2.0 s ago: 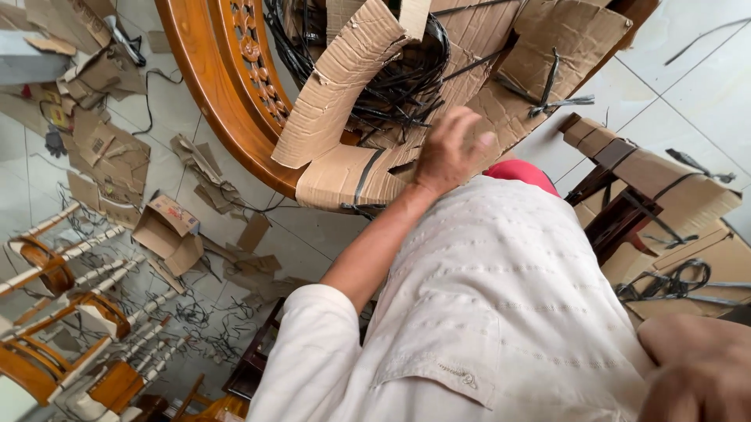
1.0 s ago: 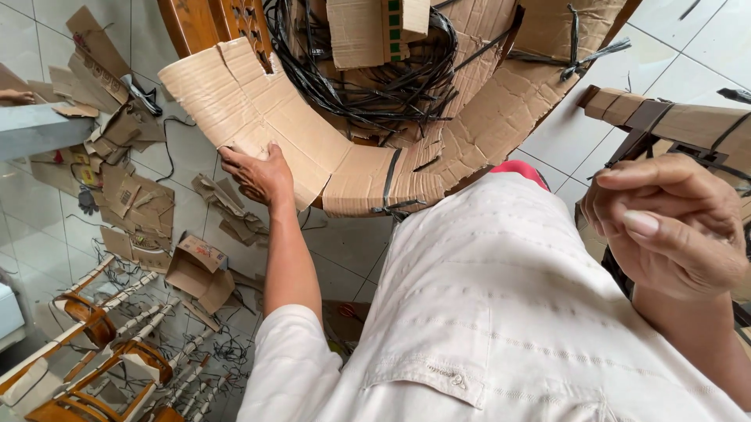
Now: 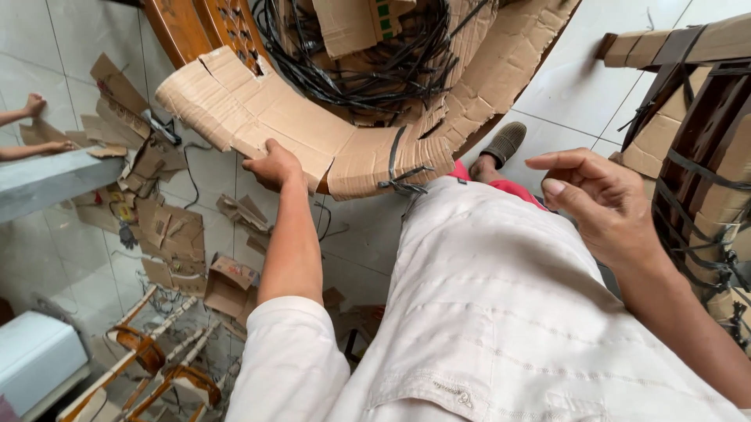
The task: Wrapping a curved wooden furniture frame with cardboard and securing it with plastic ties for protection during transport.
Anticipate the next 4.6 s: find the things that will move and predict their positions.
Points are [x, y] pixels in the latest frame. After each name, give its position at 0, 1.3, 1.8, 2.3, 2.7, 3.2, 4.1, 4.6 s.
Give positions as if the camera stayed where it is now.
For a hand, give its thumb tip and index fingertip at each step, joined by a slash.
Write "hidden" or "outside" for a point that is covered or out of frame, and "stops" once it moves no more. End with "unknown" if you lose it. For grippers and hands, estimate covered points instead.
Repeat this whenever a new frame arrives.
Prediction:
creased brown cardboard sheet: [252, 117] [244, 118] [238, 115] [233, 112] [259, 89] [216, 99] [223, 98] [217, 120]
black plastic tie strip: hidden hidden hidden hidden hidden hidden [302, 32] [289, 79]
left hand: [266, 145]/[256, 156] [262, 136]/[240, 147] [255, 131]/[234, 144] [259, 133]/[214, 139] [264, 128]/[224, 125] [270, 124]/[263, 133] [266, 124]/[260, 129] [266, 132]/[260, 134]
right hand: [548, 183]/[534, 163] [299, 115]/[324, 117] [295, 102]/[311, 115] [312, 99]/[319, 108] [308, 69]/[310, 93] [335, 98]/[344, 86] [330, 56]/[329, 40] [319, 134]/[327, 119]

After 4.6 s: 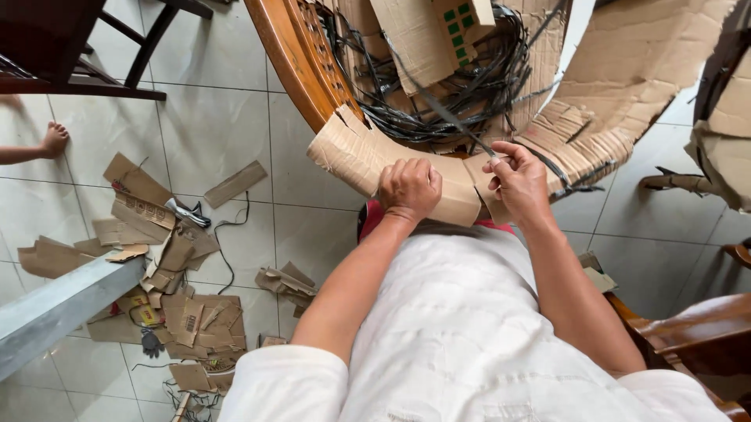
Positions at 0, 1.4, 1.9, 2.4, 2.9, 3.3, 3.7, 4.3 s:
creased brown cardboard sheet: [393, 170] [398, 173] [384, 176] [376, 174] [395, 180] [401, 179] [388, 179] [431, 185]
black plastic tie strip: [448, 115] [444, 190] [439, 203] [416, 205] [398, 211] [396, 207] [395, 190] [408, 211]
left hand: [430, 173]/[426, 177] [445, 165]/[444, 159] [429, 177]/[426, 179] [456, 161]/[429, 162] [479, 163]/[436, 166] [483, 161]/[437, 162] [471, 161]/[437, 161] [440, 214]/[467, 217]
right hand: [495, 161]/[496, 145] [464, 259]/[454, 240] [453, 292]/[446, 279] [435, 287]/[427, 285] [434, 254]/[416, 246] [404, 213]/[407, 203] [434, 197]/[422, 177] [413, 224]/[406, 224]

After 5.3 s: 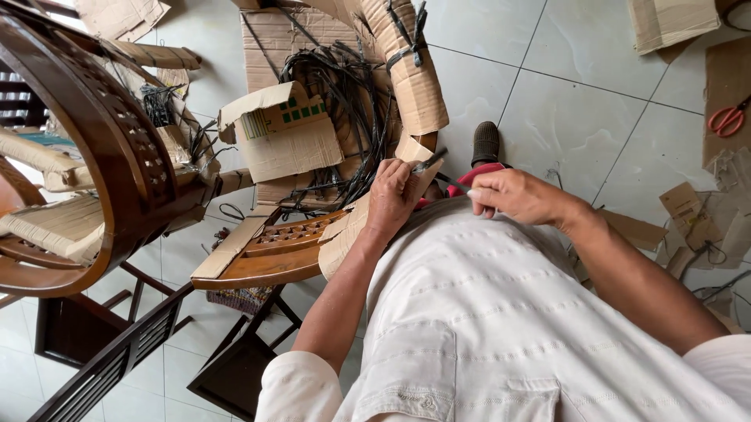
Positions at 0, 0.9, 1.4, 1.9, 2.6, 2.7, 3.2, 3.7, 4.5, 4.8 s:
black plastic tie strip: [441, 173] [422, 173] [413, 169] [417, 170] [418, 163] [416, 164] [408, 168] [412, 169] [411, 160] [416, 164]
left hand: [421, 172]/[418, 171] [437, 183]/[424, 195] [421, 167]/[423, 192] [424, 172]/[425, 169] [413, 174]/[417, 170] [413, 171]/[413, 168] [391, 169]/[388, 173] [398, 167]/[397, 173] [418, 165]/[420, 166] [416, 160]/[419, 163]
right hand: [471, 195]/[473, 213] [413, 147]/[418, 166] [426, 166]/[421, 165] [430, 176]/[425, 178] [421, 165]/[410, 169] [421, 166]/[415, 171] [437, 167]/[443, 178] [452, 181]/[455, 191] [414, 158]/[415, 158] [428, 168]/[432, 165]

